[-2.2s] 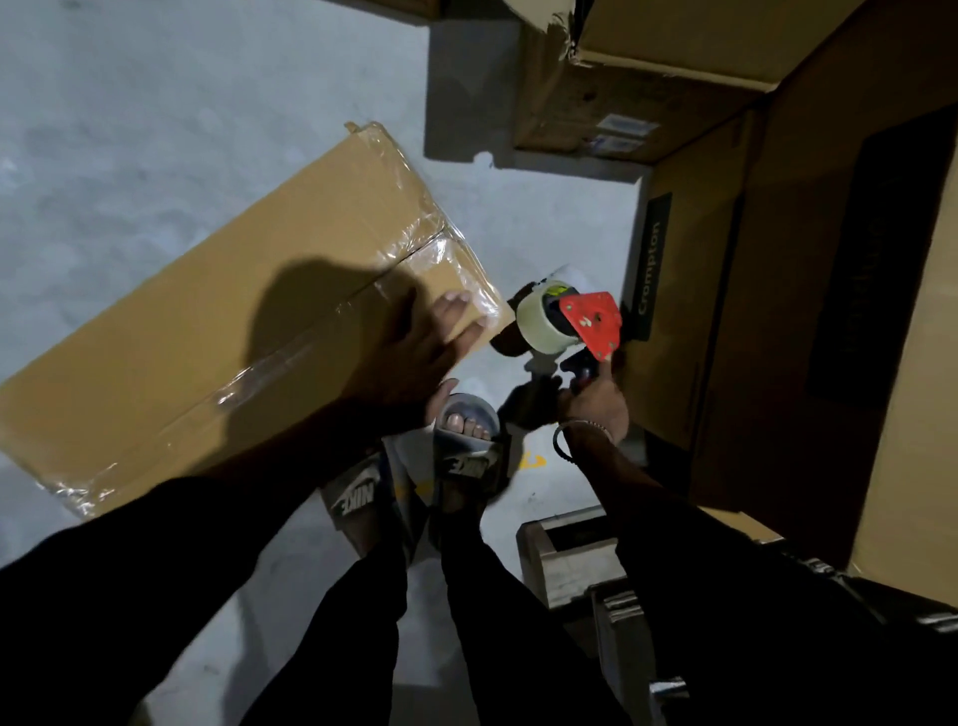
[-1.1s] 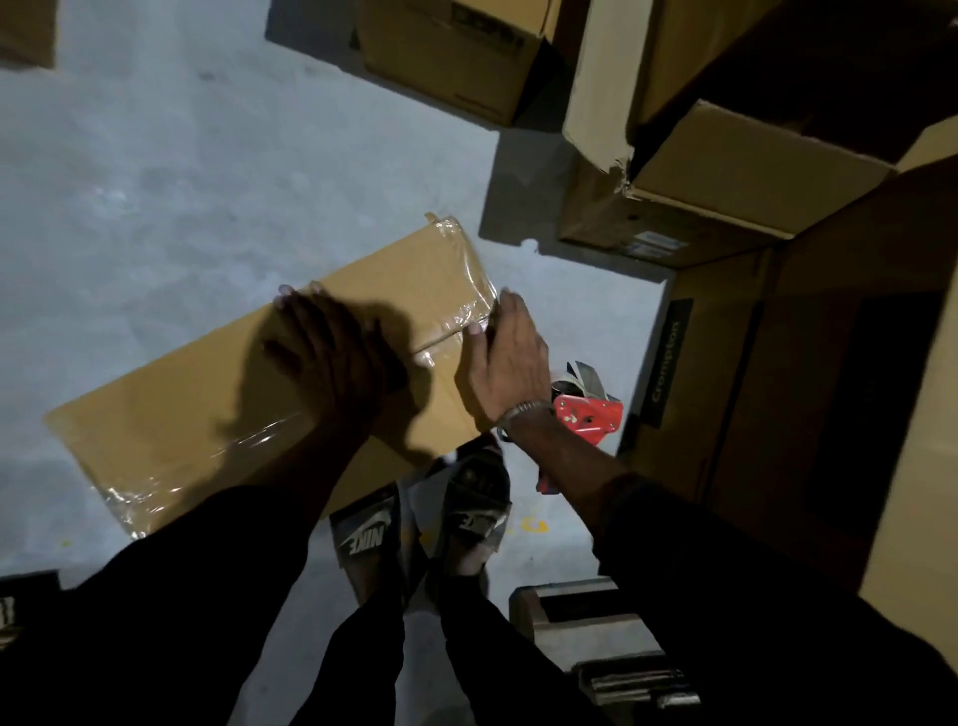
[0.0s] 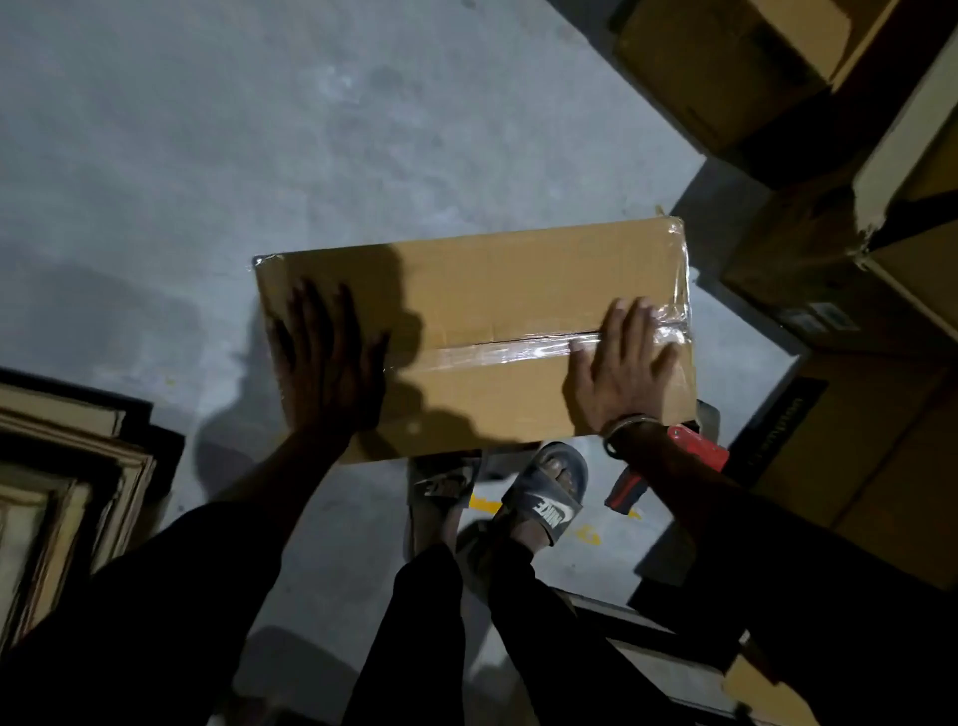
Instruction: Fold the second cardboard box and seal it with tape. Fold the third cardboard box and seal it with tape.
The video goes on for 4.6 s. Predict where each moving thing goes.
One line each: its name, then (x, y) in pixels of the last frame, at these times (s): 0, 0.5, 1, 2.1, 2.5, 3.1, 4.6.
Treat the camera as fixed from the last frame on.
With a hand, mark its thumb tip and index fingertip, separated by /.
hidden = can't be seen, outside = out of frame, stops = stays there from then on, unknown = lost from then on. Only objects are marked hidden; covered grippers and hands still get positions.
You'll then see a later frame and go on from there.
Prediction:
taped brown cardboard box: (479, 341) (484, 328) (614, 69) outside outside outside outside
left hand: (374, 337)/(326, 292) (299, 357)/(267, 358) outside outside outside outside (576, 189)/(583, 139)

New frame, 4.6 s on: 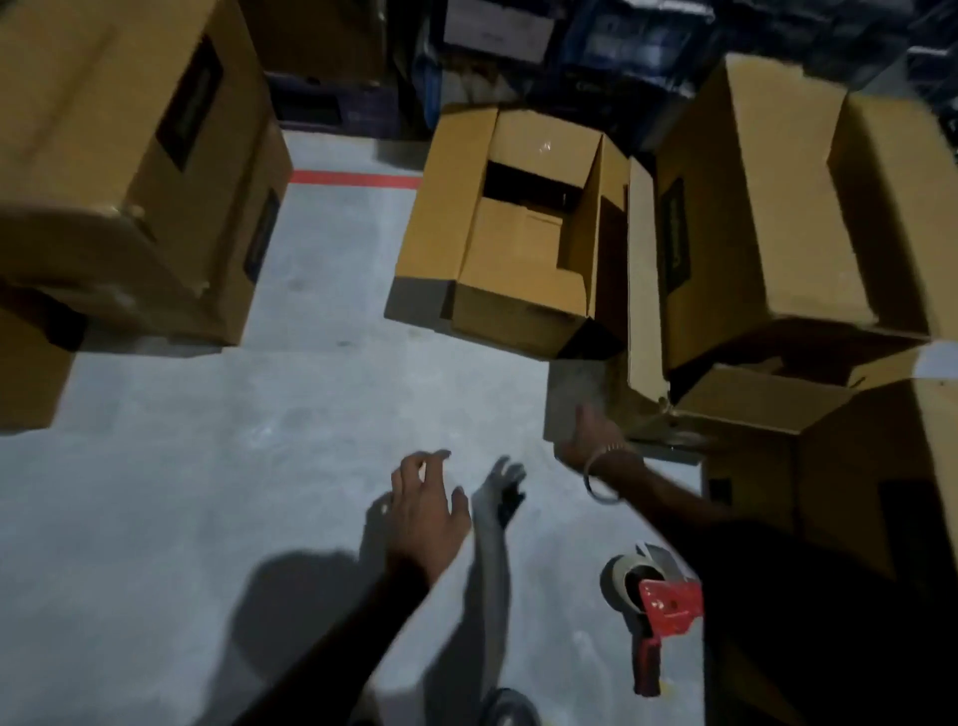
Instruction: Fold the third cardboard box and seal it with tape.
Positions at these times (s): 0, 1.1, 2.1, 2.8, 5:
red tape dispenser with clear tape roll: (656, 606) (656, 606) (656, 606) (656, 606) (668, 562)
brown cardboard box with scuffed corners: (516, 232) (496, 334) (480, 427) (464, 441) (468, 493)
left hand: (458, 497)/(449, 459) (456, 370)/(454, 349) (461, 522)/(427, 502) (304, 395)/(302, 417) (552, 539)/(555, 521)
right hand: (556, 448)/(581, 414) (516, 438)/(509, 411) (572, 501)/(608, 489) (558, 476)/(619, 460) (648, 595)/(696, 588)

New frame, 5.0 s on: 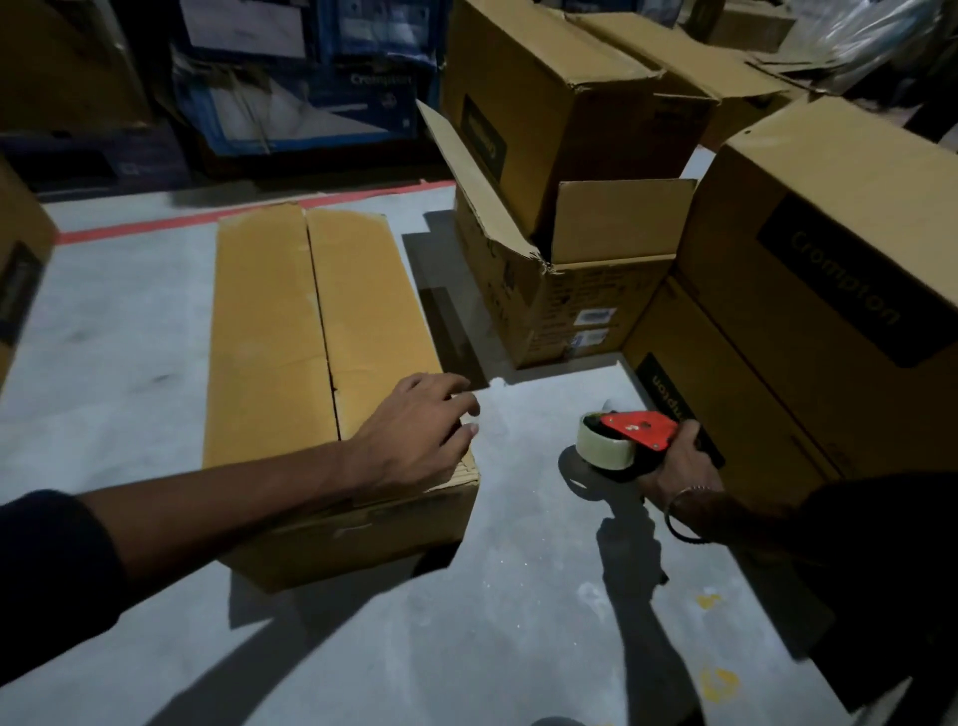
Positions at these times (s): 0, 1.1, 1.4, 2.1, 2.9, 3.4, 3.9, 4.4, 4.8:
red tape dispenser with clear tape roll: (632, 440) (371, 279) (358, 293) (344, 379) (389, 436) (374, 442) (375, 445) (366, 448) (411, 449)
brown cardboard box with scuffed corners: (329, 389) (289, 420) stops
left hand: (475, 421)/(474, 412) (295, 388)/(328, 408) (272, 425)/(298, 409) (180, 494)/(206, 477) (165, 550)/(190, 524) (167, 582)/(173, 549) (233, 534)/(254, 486) (257, 533)/(235, 528) (268, 523)/(284, 479)
right hand: (627, 472)/(669, 436) (396, 345)/(382, 302) (391, 363)/(370, 306) (390, 439)/(338, 373) (435, 474)/(379, 404) (426, 479)/(371, 415) (423, 477)/(350, 401) (411, 481)/(392, 427) (458, 467)/(472, 447)

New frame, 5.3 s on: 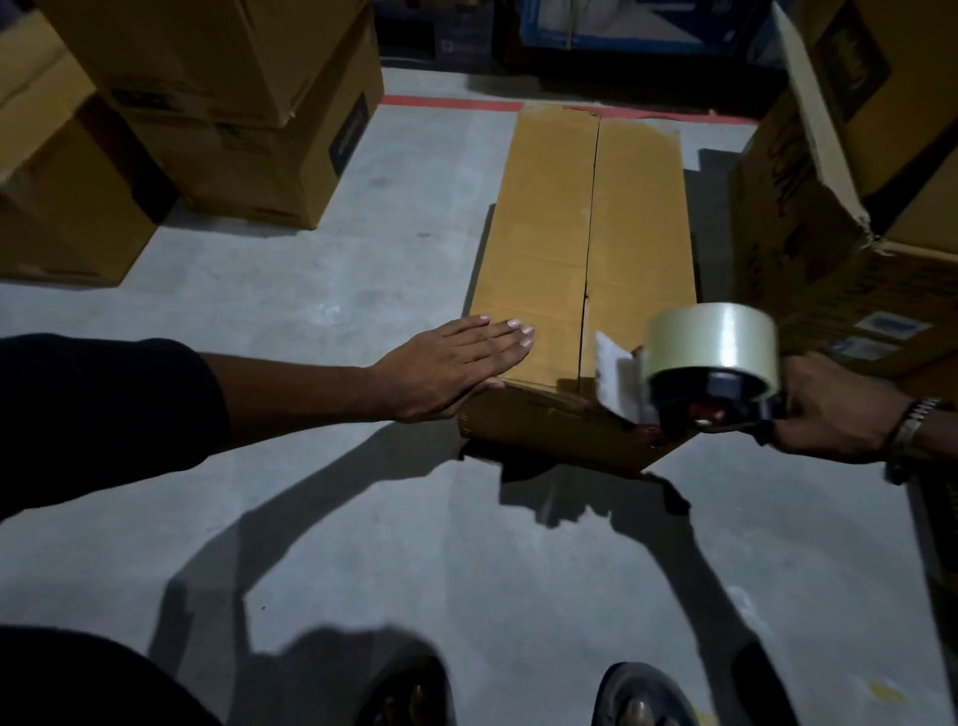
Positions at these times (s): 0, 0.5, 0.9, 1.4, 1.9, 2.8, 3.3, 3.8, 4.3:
red tape dispenser with clear tape roll: (704, 377) (759, 392) (775, 407) (820, 402) (849, 405) (772, 428) (763, 423) (758, 420) (762, 432)
brown cardboard box with scuffed corners: (587, 284) (595, 283) (593, 285) (606, 275) (608, 273) (600, 282) (607, 288) (601, 292) (599, 305)
left hand: (499, 374)/(524, 335) (572, 401)/(597, 362) (630, 406)/(659, 352) (625, 403)/(664, 359) (625, 409)/(669, 364) (698, 423)/(735, 346) (696, 436)/(738, 349) (692, 432)/(729, 345) (680, 425)/(720, 357)
right hand: (765, 433)/(773, 423) (773, 434)/(791, 437) (778, 445)/(761, 424) (814, 434)/(797, 420) (837, 432)/(834, 424) (795, 476)/(765, 467) (825, 486)/(832, 476) (815, 502)/(774, 493) (795, 512)/(758, 492)

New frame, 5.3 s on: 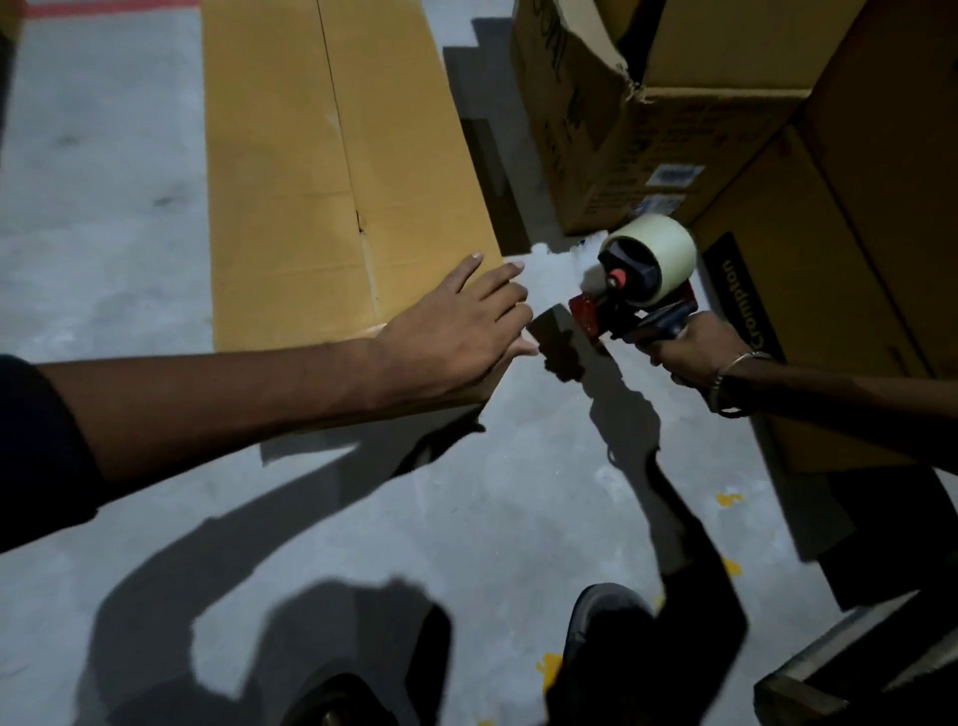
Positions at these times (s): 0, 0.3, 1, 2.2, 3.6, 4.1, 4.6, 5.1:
red tape dispenser with clear tape roll: (641, 284) (610, 282) (608, 331) (607, 340) (607, 340) (607, 320) (665, 135) outside
brown cardboard box with scuffed corners: (353, 213) (355, 205) (362, 225) (300, 311) (380, 403) (378, 385) (408, 349) (408, 349)
left hand: (530, 343)/(510, 319) (507, 357)/(517, 334) (365, 289)/(330, 230) (152, 283)/(61, 261) (549, 305)/(541, 276) (540, 299)/(514, 308) (516, 177)/(519, 202) (471, 118)/(465, 189)
right hand: (640, 347)/(651, 359) (620, 328)/(638, 338) (599, 379)/(647, 363) (426, 249)/(457, 253) (633, 373)/(655, 382) (618, 375)/(625, 382) (632, 233)/(649, 241) (525, 148)/(521, 176)

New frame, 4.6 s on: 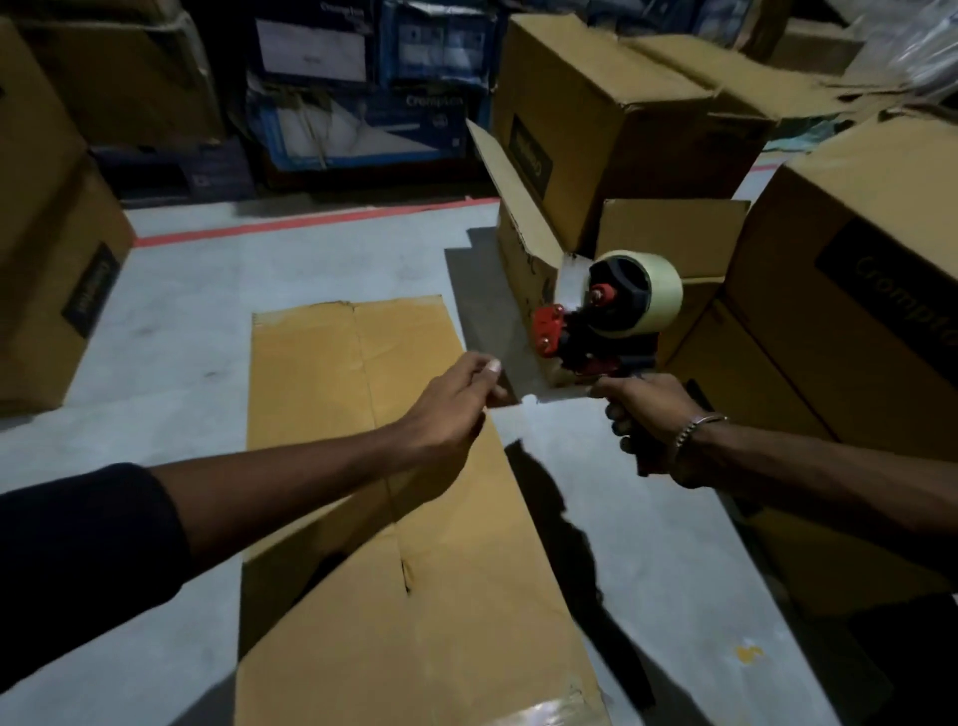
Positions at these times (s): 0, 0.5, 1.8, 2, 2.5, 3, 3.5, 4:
red tape dispenser with clear tape roll: (606, 322) (510, 251) (403, 308) (400, 312) (399, 318) (366, 300) (364, 324) (374, 397)
brown cardboard box with scuffed corners: (401, 524) (401, 524) (401, 524) (401, 524) (401, 524) (417, 473) (418, 498) (442, 522)
left hand: (496, 357)/(501, 371) (459, 321)/(457, 366) (341, 271)/(349, 265) (345, 284)/(351, 281) (349, 295)/(357, 301) (346, 300)/(336, 317) (352, 300)/(347, 308) (362, 299)/(357, 308)
right hand: (592, 392)/(606, 399) (498, 343)/(497, 359) (383, 369)/(397, 388) (384, 369)/(397, 386) (380, 377)/(395, 393) (360, 345)/(375, 367) (347, 395)/(362, 401) (364, 484)/(371, 483)

